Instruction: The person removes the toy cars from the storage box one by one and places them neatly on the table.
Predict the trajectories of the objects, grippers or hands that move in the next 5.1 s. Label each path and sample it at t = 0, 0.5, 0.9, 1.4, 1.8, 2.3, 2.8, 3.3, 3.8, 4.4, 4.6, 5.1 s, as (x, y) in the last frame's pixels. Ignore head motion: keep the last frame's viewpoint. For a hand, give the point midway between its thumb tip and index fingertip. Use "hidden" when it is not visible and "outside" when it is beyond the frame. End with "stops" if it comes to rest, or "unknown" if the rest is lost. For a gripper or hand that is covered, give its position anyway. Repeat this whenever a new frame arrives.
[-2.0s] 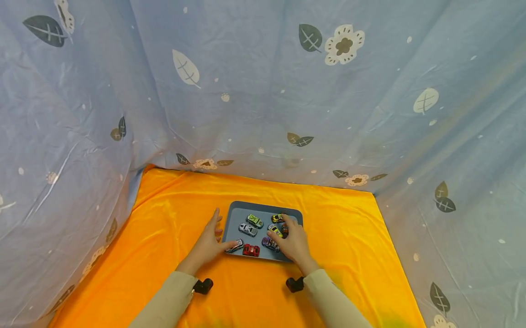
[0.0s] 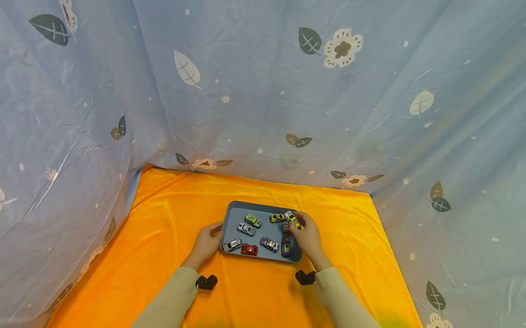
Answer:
silver and yellow toy car: (293, 219) (315, 214) (312, 218) stops
right hand: (293, 219) (315, 214) (316, 220) (316, 220) (315, 221) (308, 219) (288, 221) (286, 222) stops

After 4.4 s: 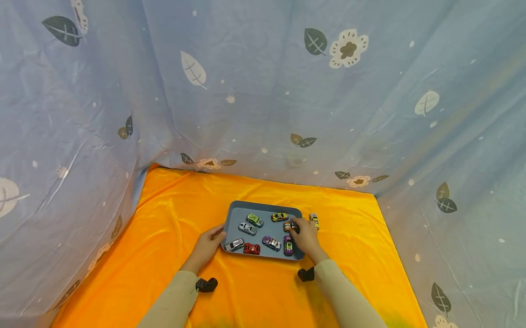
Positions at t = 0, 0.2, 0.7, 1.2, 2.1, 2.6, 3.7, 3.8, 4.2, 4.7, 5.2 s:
orange and white toy car: (291, 227) (290, 227) (291, 227) (300, 221) (325, 221) (329, 220) (324, 221) stops
right hand: (292, 226) (291, 227) (290, 227) (298, 221) (324, 221) (331, 221) (328, 221) (329, 221) (327, 221) (327, 221) (326, 217)

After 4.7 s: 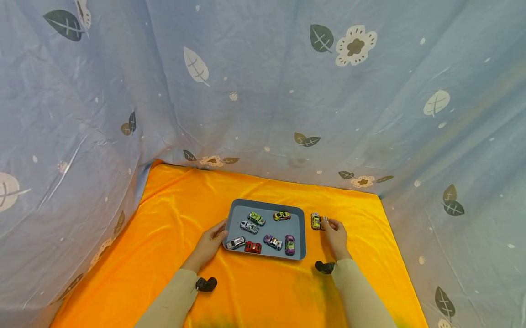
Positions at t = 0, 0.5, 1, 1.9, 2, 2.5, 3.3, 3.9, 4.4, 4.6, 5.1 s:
purple and green toy car: (289, 244) (289, 244) (289, 244) (290, 243) (290, 243) (291, 241) (310, 225) (332, 222) stops
right hand: (329, 221) (328, 217) (302, 226) (288, 245) (288, 245) (290, 242) (309, 225) (333, 222) (336, 223) (335, 226) (337, 228)

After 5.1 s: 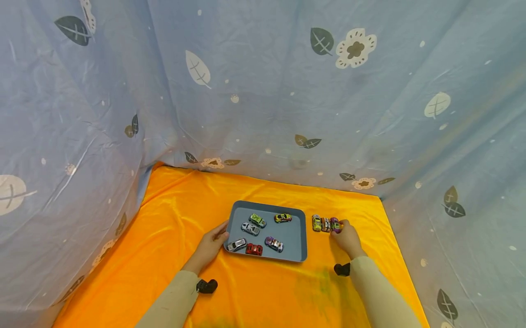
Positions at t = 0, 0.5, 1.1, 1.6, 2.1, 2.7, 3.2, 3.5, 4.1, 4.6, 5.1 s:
purple and white toy car: (274, 244) (274, 244) (274, 244) (274, 244) (274, 244) (275, 243) (275, 242) (276, 243) (294, 228) (321, 222) (341, 225)
right hand: (338, 230) (338, 229) (325, 221) (301, 225) (281, 235) (275, 241) (276, 246) (277, 246) (294, 232) (321, 224) (343, 226)

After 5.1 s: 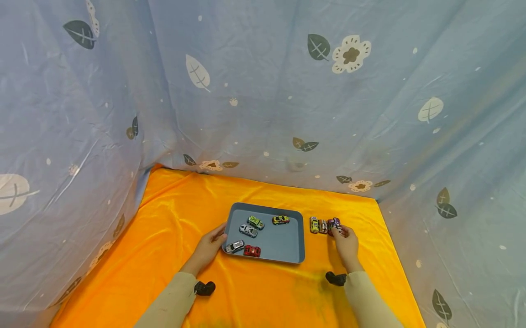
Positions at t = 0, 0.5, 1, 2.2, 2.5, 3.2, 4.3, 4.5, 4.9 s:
right hand: (340, 228) (349, 229) (346, 228) (344, 229) (345, 228) (325, 227) (263, 240) (261, 243) (257, 249)

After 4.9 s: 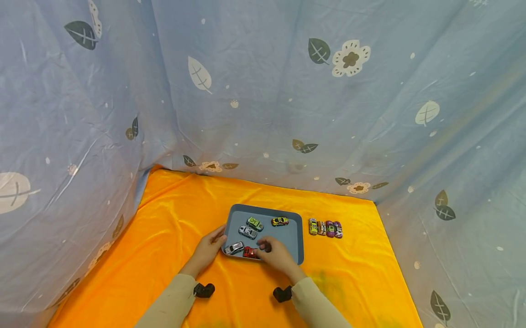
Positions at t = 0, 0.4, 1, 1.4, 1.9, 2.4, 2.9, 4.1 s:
red toy car: (251, 252) (251, 252) (256, 248) (271, 230) (311, 224) (349, 230) stops
right hand: (256, 250) (253, 254) (258, 252) (274, 235) (315, 227) (353, 234) (354, 235) (343, 228)

